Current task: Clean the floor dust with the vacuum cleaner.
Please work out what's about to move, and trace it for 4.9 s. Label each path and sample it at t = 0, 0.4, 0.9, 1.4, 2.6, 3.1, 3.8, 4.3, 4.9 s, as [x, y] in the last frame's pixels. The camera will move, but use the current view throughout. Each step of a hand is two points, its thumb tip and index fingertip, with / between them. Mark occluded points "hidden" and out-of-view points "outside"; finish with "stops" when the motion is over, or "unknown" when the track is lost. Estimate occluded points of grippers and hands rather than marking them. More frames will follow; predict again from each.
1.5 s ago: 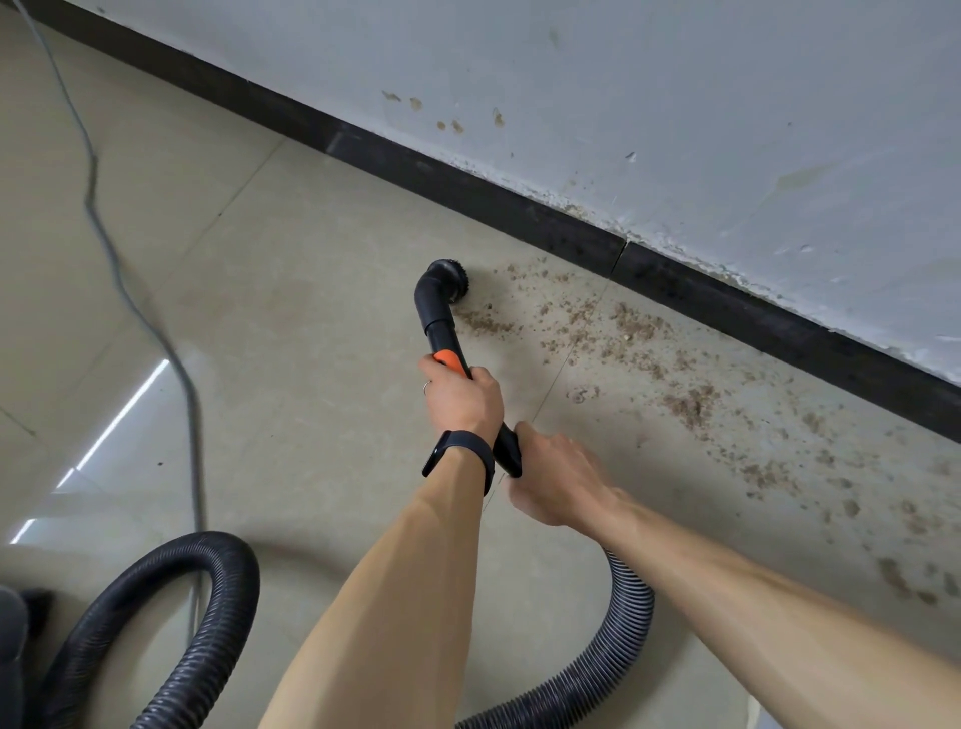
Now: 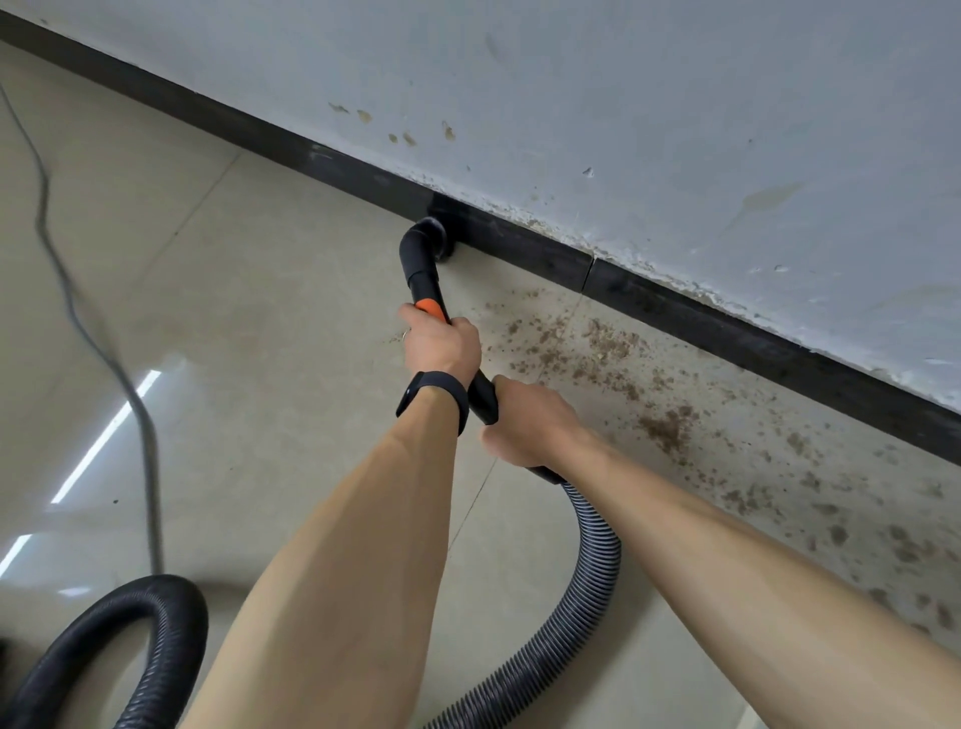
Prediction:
black vacuum hose wand with orange collar and brush nozzle: [431, 311] [386, 343] [327, 489] [363, 465] [425, 407] [454, 396] [497, 376] [535, 363] [463, 366]
left hand: [450, 324]/[428, 317] [409, 357]/[388, 349] [359, 489]/[332, 484] [389, 470]/[359, 467] [446, 422]/[417, 414] [471, 413]/[446, 404] [514, 393]/[485, 380] [546, 382]/[519, 363] [484, 381]/[457, 369]
right hand: [500, 432]/[499, 414] [459, 464]/[458, 451] [447, 580]/[441, 557] [473, 575]/[470, 560] [510, 542]/[511, 528] [522, 531]/[530, 521] [551, 516]/[559, 509] [577, 504]/[583, 500] [538, 501]/[540, 488]

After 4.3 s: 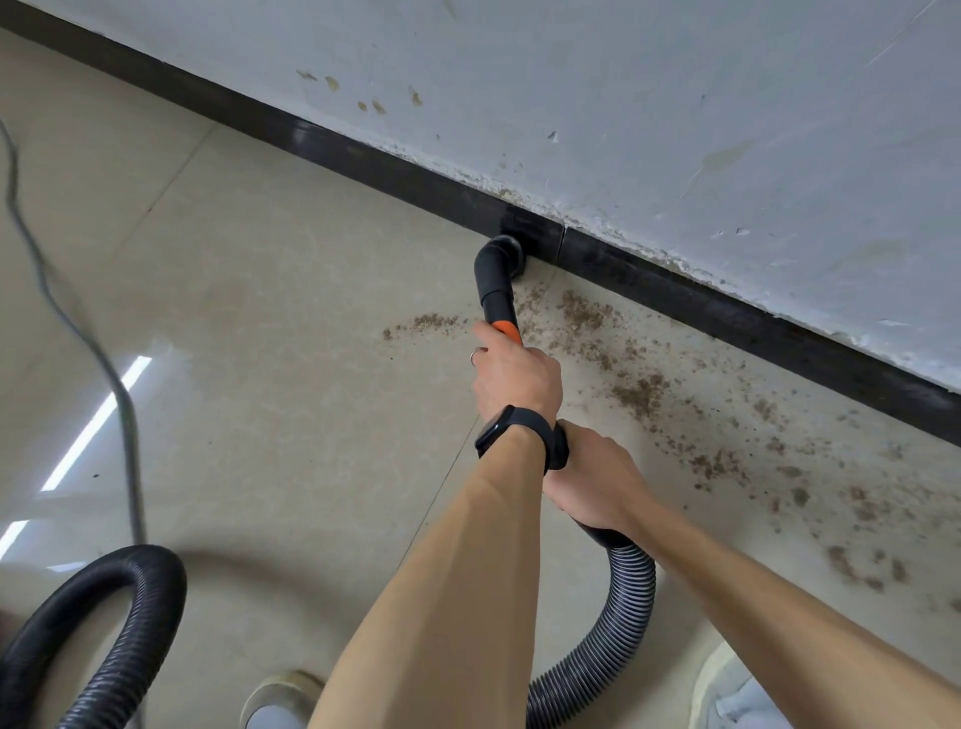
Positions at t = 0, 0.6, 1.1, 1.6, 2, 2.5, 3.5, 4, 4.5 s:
black vacuum hose wand with orange collar and brush nozzle: [506, 332] [435, 336] [385, 447] [421, 443] [440, 415] [456, 407] [473, 397] [499, 396] [517, 385]
left hand: [518, 351]/[492, 333] [456, 351]/[431, 339] [419, 444]/[388, 447] [450, 437]/[418, 433] [469, 412]/[437, 406] [485, 409]/[453, 400] [500, 400]/[468, 389] [525, 402]/[491, 386] [541, 396]/[511, 377]
right hand: [547, 468]/[553, 465] [508, 465]/[510, 453] [504, 550]/[502, 530] [533, 549]/[536, 527] [540, 534]/[547, 514] [549, 528]/[556, 510] [559, 524]/[566, 505] [579, 529]/[589, 511] [590, 522]/[602, 507]

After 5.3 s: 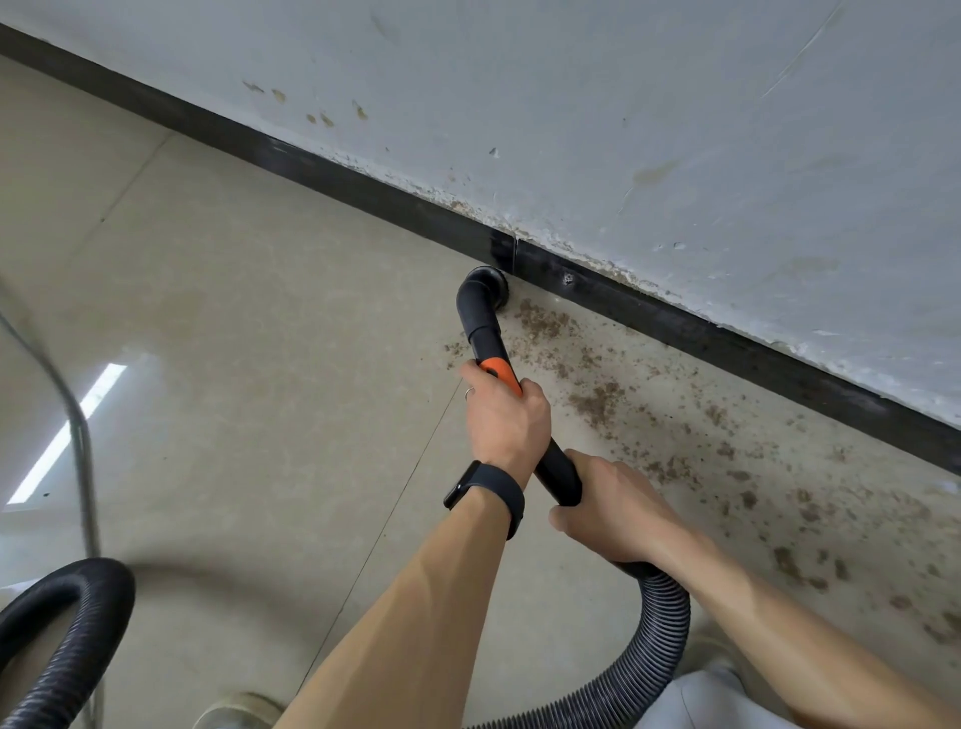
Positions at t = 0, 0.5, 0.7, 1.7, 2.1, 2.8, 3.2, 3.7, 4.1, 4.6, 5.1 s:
black vacuum hose wand with orange collar and brush nozzle: [499, 373] [495, 365] [448, 389] [449, 453] [472, 434] [499, 384] [508, 360] [406, 489] [403, 521] [449, 510] [489, 461]
left hand: [517, 388]/[491, 373] [518, 375]/[490, 361] [471, 393]/[457, 392] [478, 456]/[451, 449] [504, 440]/[473, 431] [519, 390]/[507, 388] [535, 366]/[515, 374] [440, 483]/[411, 478] [436, 515]/[408, 512] [481, 508]/[453, 506] [517, 464]/[488, 458]
right hand: [561, 508]/[572, 496] [559, 497]/[568, 483] [529, 510]/[534, 493] [552, 585]/[558, 564] [566, 573]/[574, 553] [574, 518]/[586, 499] [576, 496]/[589, 479] [542, 586]/[536, 568] [549, 617]/[541, 599] [595, 628]/[589, 608] [607, 594]/[610, 572]

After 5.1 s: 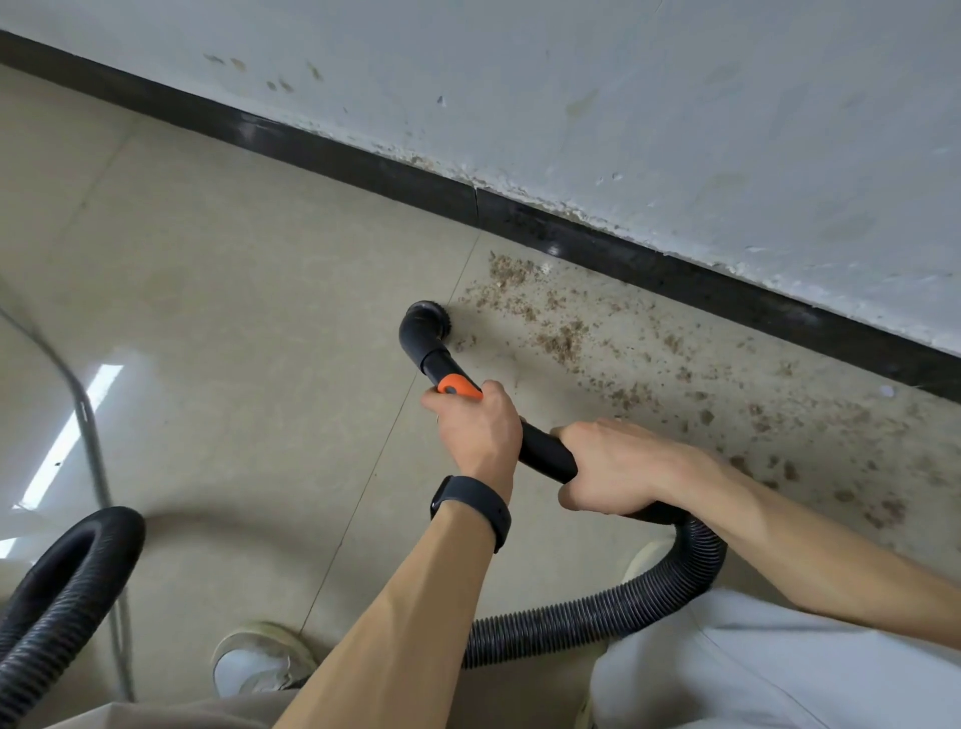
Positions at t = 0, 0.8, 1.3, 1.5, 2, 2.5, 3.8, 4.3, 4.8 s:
black vacuum hose wand with orange collar and brush nozzle: [459, 388] [478, 335] [489, 300] [450, 290] [214, 288] hidden hidden [499, 521] [480, 509]
left hand: [486, 391]/[459, 388] [506, 336]/[478, 339] [509, 305]/[495, 306] [476, 296]/[460, 300] [255, 279]/[292, 330] unknown
right hand: [570, 492]/[571, 473] [565, 450]/[567, 434] [562, 419]/[569, 402] [519, 408]/[527, 391] [273, 467]/[321, 440] unknown

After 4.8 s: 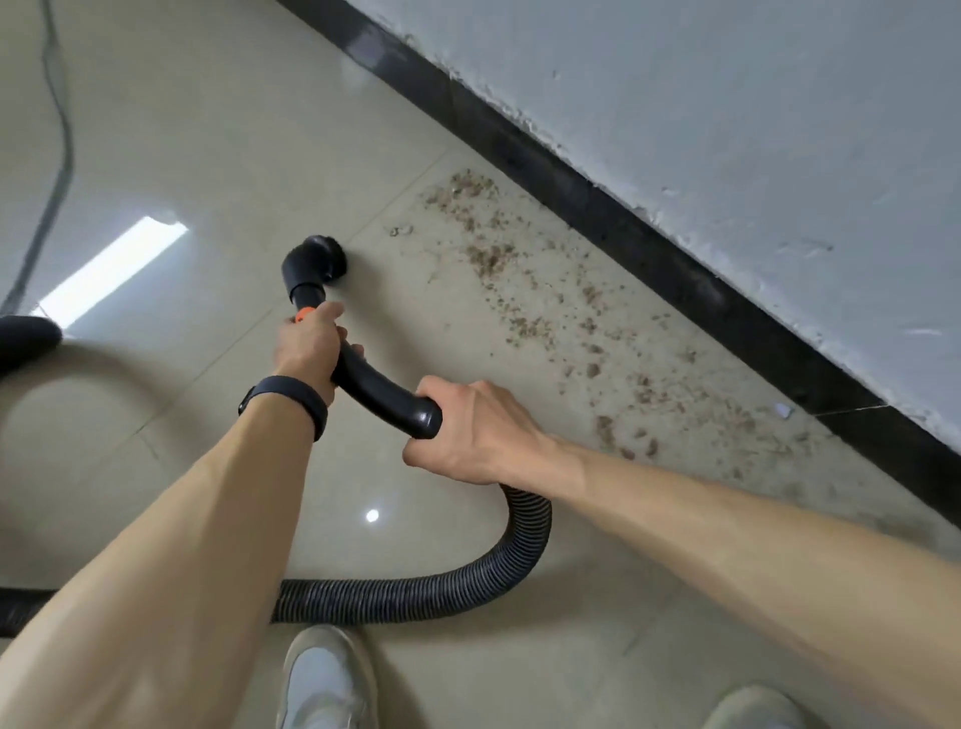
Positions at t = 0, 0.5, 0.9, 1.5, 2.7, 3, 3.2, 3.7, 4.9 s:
black vacuum hose wand with orange collar and brush nozzle: [320, 334] [329, 365] [334, 341] [351, 311] [405, 261] [425, 252] [440, 243] [419, 254] [376, 310]
left hand: [340, 310]/[332, 322] [352, 339]/[340, 349] [353, 310]/[347, 325] [365, 279]/[357, 295] [419, 235]/[408, 243] [441, 226]/[429, 234] [456, 217]/[443, 229] [435, 233]/[424, 242] [392, 284]/[381, 294]
right hand: [410, 447]/[424, 417] [403, 482]/[427, 447] [396, 458]/[434, 434] [417, 424]/[447, 404] [451, 386]/[476, 369] [470, 376]/[494, 362] [482, 370]/[505, 356] [457, 392]/[482, 369] [441, 448]/[463, 424]

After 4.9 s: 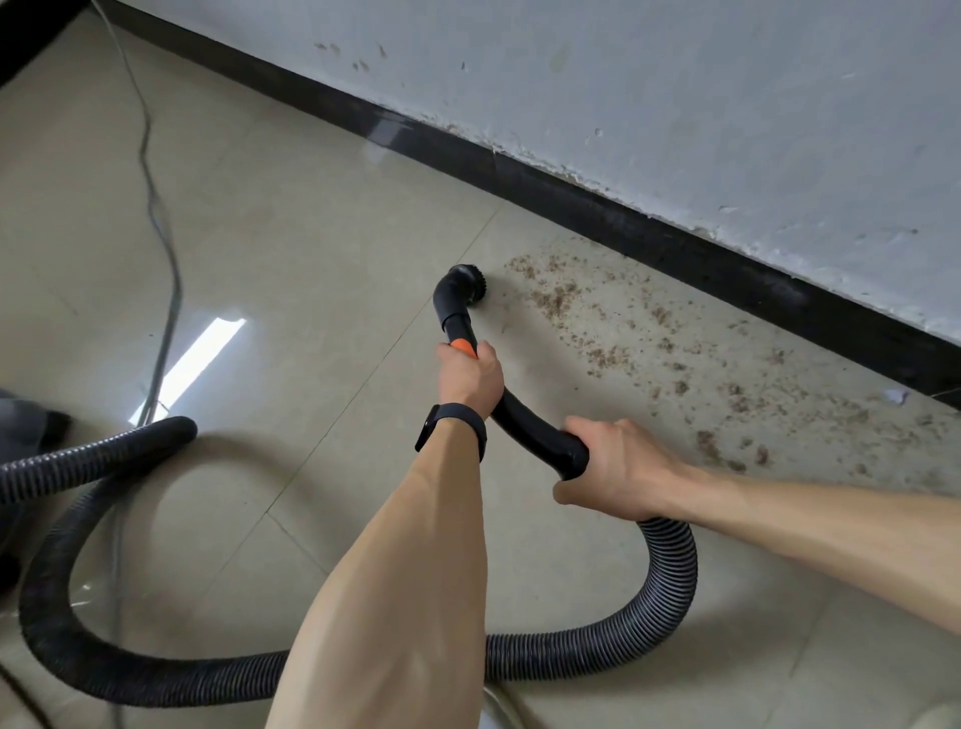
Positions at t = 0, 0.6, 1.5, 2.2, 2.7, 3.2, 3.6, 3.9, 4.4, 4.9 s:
black vacuum hose wand with orange collar and brush nozzle: [471, 368] [511, 341] [568, 309] [517, 277] [436, 274] [454, 399] [492, 427] [514, 431] [519, 395] [517, 375]
left hand: [477, 342]/[469, 353] [517, 322]/[502, 334] [577, 291]/[554, 299] [523, 260]/[506, 269] [450, 261]/[438, 269] [468, 379]/[456, 388] [484, 465]/[488, 450] [520, 401]/[508, 412] [529, 366]/[525, 377] [530, 351]/[522, 357]
right hand: [559, 487]/[575, 461] [584, 470]/[600, 446] [627, 444]/[641, 427] [567, 398]/[579, 381] [483, 376]/[503, 357] [532, 546]/[553, 514] [607, 579]/[612, 539] [623, 586]/[620, 537] [603, 538]/[611, 493] [593, 517]/[604, 485]

